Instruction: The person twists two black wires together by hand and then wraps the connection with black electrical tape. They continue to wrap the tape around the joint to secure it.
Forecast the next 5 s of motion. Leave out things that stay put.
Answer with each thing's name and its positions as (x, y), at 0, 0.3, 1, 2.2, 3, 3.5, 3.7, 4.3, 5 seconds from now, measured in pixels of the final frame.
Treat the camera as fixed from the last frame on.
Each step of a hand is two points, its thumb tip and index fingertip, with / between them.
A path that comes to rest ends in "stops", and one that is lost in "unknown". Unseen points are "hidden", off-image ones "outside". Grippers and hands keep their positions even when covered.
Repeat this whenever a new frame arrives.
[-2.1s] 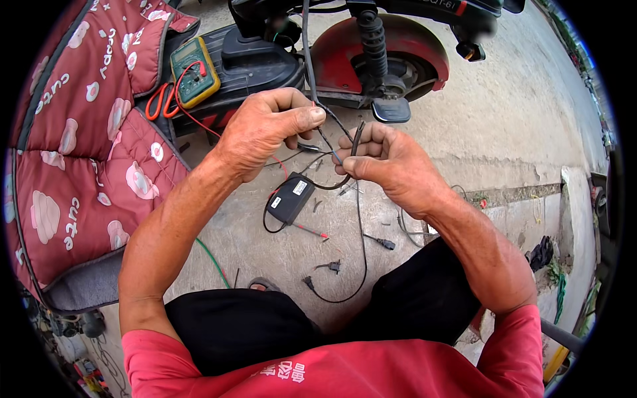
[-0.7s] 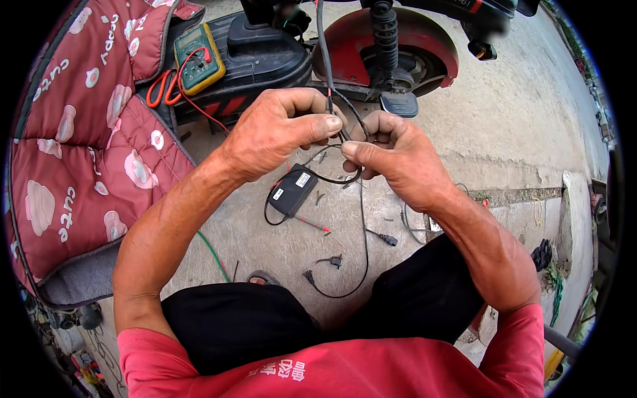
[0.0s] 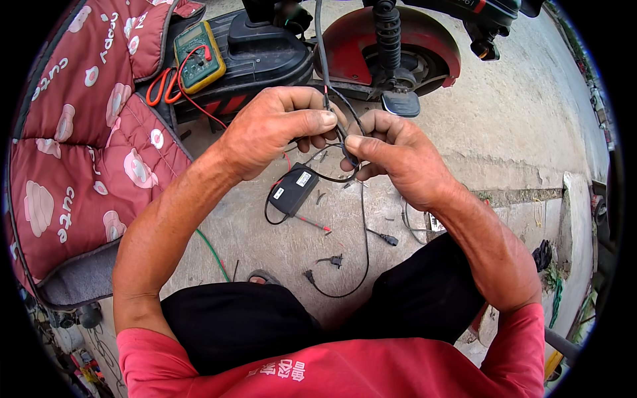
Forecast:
black spliced cable: (341, 135) (341, 137) (342, 139) (340, 138) (341, 138) (339, 135) (340, 135) (353, 130) (356, 137)
left hand: (333, 116)/(331, 130) (329, 118)/(335, 133) (331, 133)/(336, 129) (318, 132)/(327, 131) (326, 122)/(335, 127) (325, 124)/(334, 126) (327, 128)/(333, 130) (324, 134)/(328, 135) (321, 137)/(324, 136)
right hand: (351, 140)/(347, 145) (349, 141)/(345, 147) (349, 145)/(344, 142) (344, 147)/(349, 149) (348, 146)/(348, 151) (343, 145)/(347, 148) (344, 140)/(346, 149) (336, 144)/(351, 145) (346, 137)/(346, 147)

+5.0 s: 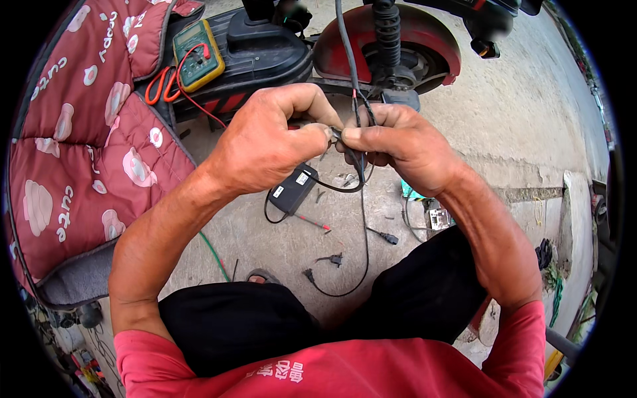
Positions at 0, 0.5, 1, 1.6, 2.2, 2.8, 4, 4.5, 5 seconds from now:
black spliced cable: (356, 134) (351, 138) (353, 136) (344, 132) (341, 133) (341, 130) (344, 130) (336, 136) (344, 142)
left hand: (321, 134)/(324, 133) (346, 148)/(334, 124) (345, 136)/(342, 127) (338, 129)/(334, 125) (337, 133)/(340, 112) (330, 122)/(330, 107) (334, 132)/(329, 127) (330, 134)/(321, 126) (342, 151)/(331, 132)
right hand: (346, 134)/(346, 144) (345, 126)/(347, 140) (353, 124)/(358, 144) (346, 116)/(349, 135) (341, 121)/(343, 133) (332, 142)/(342, 143) (343, 132)/(351, 144) (334, 127)/(333, 140) (338, 130)/(333, 147)

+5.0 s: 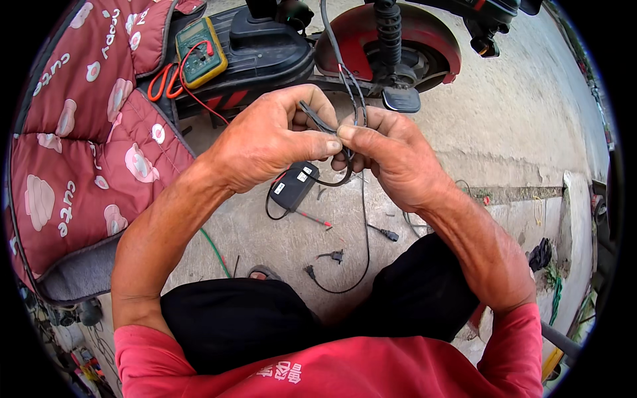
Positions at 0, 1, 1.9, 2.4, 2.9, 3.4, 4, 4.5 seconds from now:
black spliced cable: (346, 137) (338, 134) (333, 140) (336, 131) (334, 131) (335, 135) stops
left hand: (344, 146)/(334, 128) (333, 128)/(325, 128) (334, 121)/(334, 115) (323, 110)/(322, 96) (323, 110)/(322, 90) (325, 113)/(322, 90) (336, 122)/(333, 98) (329, 120)/(326, 96)
right hand: (340, 125)/(335, 142) (343, 140)/(342, 134) (343, 152)/(337, 150) (348, 144)/(338, 144) (347, 144)/(336, 143) (350, 148)/(337, 143) (349, 151)/(346, 149) (347, 153)/(343, 153)

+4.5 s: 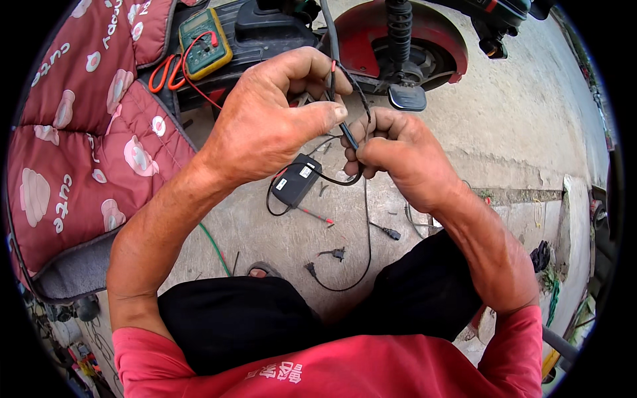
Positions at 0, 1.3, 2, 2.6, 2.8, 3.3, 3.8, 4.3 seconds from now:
black spliced cable: (348, 135) (347, 122) (350, 116) stops
left hand: (341, 114)/(339, 90) (334, 95)/(335, 92) (332, 101)/(343, 97) (342, 103)/(344, 108) (341, 101)/(348, 105) (341, 101)/(350, 106) (347, 109)/(342, 111) (349, 109)/(348, 108)
right hand: (358, 149)/(354, 149) (356, 137)/(351, 137) (352, 131)/(355, 133) (356, 128)/(354, 130) (365, 123)/(354, 132) (368, 122)/(355, 127) (351, 127)/(350, 128) (354, 130)/(357, 131)

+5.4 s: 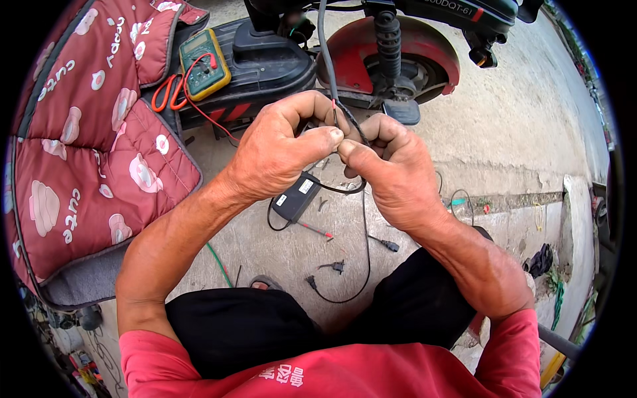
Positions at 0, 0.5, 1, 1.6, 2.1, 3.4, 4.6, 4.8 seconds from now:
black spliced cable: (341, 137) (340, 138) (338, 135) (341, 140) (337, 138) (338, 140) (332, 150) (332, 151)
left hand: (338, 134)/(343, 129) (335, 115)/(331, 121) (339, 114)/(331, 129) (340, 127)/(326, 132) (331, 114)/(318, 129) (330, 132)/(340, 130) (328, 142)/(333, 140) (330, 144)/(333, 142)
right hand: (343, 144)/(345, 146) (347, 136)/(337, 144) (340, 141)/(334, 144) (342, 140)/(341, 148) (346, 140)/(339, 143) (349, 142)/(343, 153) (342, 157)/(339, 157) (341, 155)/(338, 155)

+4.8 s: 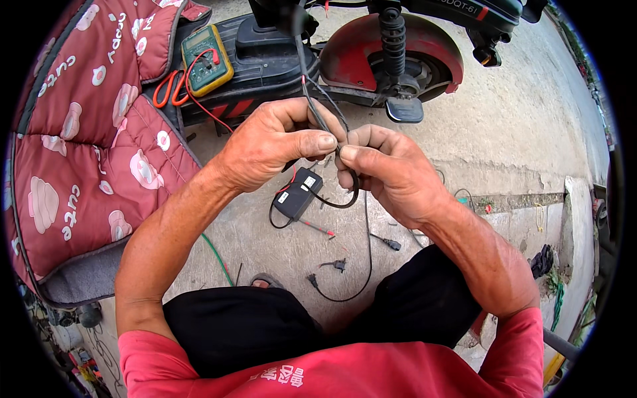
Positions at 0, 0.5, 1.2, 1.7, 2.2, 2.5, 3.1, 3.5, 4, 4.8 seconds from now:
black spliced cable: (336, 147) (335, 147) (329, 142) (338, 131) (343, 132) (342, 131) (348, 145) (346, 143) (345, 142) (349, 138)
roll of black electrical tape: (289, 164) (283, 166) (273, 155) (281, 141) (285, 135) (287, 139) (296, 155) (296, 155) (295, 152) (280, 156)
left hand: (334, 141)/(337, 139) (330, 141)/(332, 136) (315, 126)/(324, 125) (305, 117)/(320, 118) (312, 118)/(320, 122) (312, 103)/(325, 109) (339, 125)/(342, 124) (337, 124)/(343, 120) (336, 121)/(340, 121) (312, 125)/(317, 130)
right hand: (346, 152)/(342, 152) (343, 160)/(340, 151) (341, 160)/(339, 151) (346, 156)/(340, 144) (347, 179)/(345, 165) (353, 152)/(344, 145) (363, 135)/(357, 135) (359, 139)/(355, 143) (360, 138)/(355, 139) (365, 129)/(359, 133)

